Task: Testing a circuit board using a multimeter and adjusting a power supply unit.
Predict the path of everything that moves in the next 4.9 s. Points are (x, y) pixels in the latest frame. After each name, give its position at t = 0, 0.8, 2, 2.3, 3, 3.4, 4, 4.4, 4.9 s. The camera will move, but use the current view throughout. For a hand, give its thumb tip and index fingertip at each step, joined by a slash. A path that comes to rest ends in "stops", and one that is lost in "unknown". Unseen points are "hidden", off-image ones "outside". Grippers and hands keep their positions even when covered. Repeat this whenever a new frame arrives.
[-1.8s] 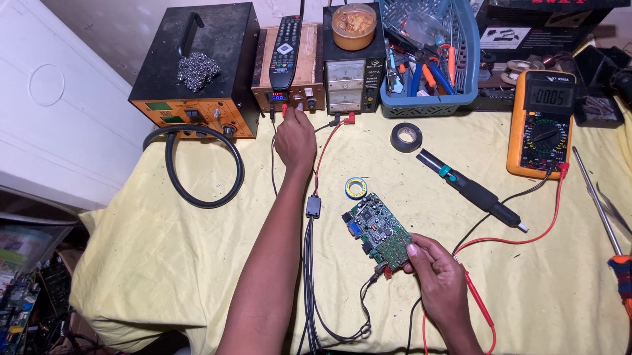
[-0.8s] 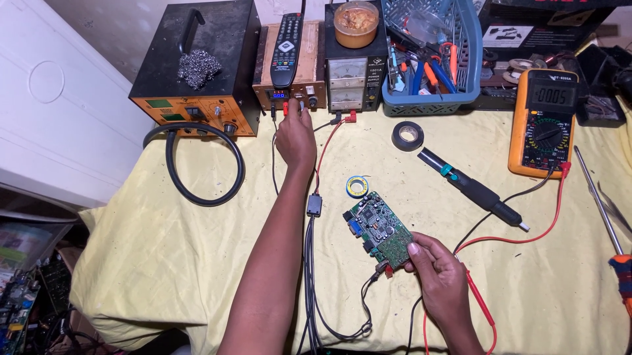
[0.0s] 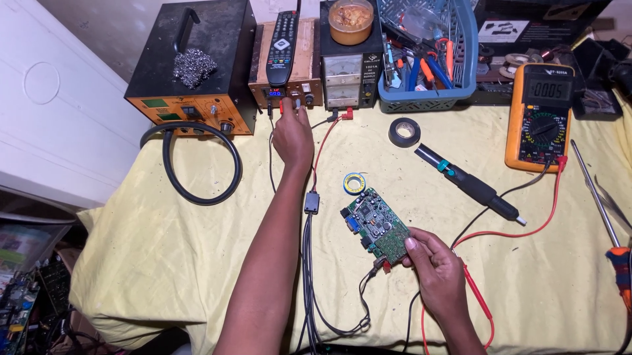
green circuit board: (377, 226) (383, 218) (384, 221) (361, 226) (350, 221) stops
red alligator clip: (387, 267) (387, 267) (429, 242) (388, 254) (377, 262) stops
left hand: (300, 109)/(294, 108) (367, 205)/(366, 197) (360, 203)/(367, 179) (350, 206)/(367, 178) (342, 200)/(371, 183) (344, 201)/(373, 184) (345, 202)/(374, 185) (348, 203)/(375, 185) (351, 204)/(376, 186)
right hand: (409, 242)/(403, 232) (420, 232)/(410, 221) (398, 258)/(410, 242) (355, 270)/(369, 249) (373, 267)/(372, 250) stops

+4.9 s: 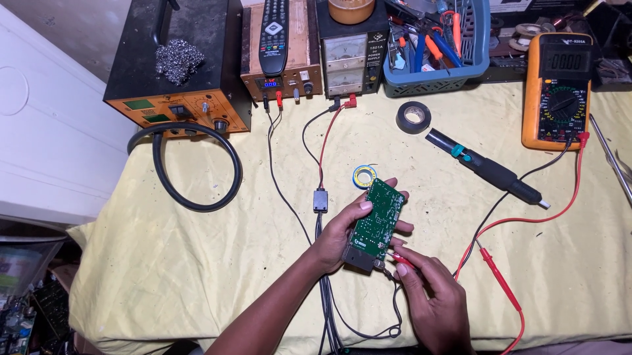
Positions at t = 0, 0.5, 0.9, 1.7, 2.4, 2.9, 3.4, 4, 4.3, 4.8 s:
left hand: (372, 204)/(395, 181) (375, 206)/(396, 184) (381, 212)/(400, 186) (384, 221)/(398, 189) (384, 222)/(399, 189) (384, 219)/(398, 189) (368, 208)/(392, 184) stops
right hand: (400, 268)/(397, 248) (402, 268)/(397, 250) (405, 269)/(401, 250) (408, 272)/(403, 254) (406, 272)/(402, 254) (408, 271)/(402, 253) (414, 272)/(412, 253) (400, 273)/(398, 256) stops

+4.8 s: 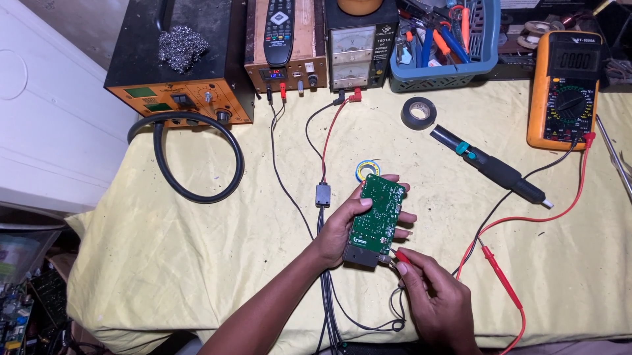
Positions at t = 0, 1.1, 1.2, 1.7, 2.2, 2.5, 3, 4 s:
green circuit board: (374, 221) (373, 220) (374, 220) (374, 219) (374, 220) (377, 220) (386, 228) (397, 233)
left hand: (372, 203)/(396, 180) (368, 202)/(395, 179) (369, 203)/(396, 179) (369, 203)/(397, 179) (370, 202)/(397, 179) (371, 202)/(396, 177) (390, 195)/(411, 195) (411, 207)/(416, 205)
right hand: (403, 268)/(399, 253) (408, 264)/(404, 252) (407, 264)/(402, 251) (403, 259)/(398, 248) (400, 262)/(395, 248) (399, 265)/(398, 246) (437, 262)/(424, 255) (516, 273)/(501, 262)

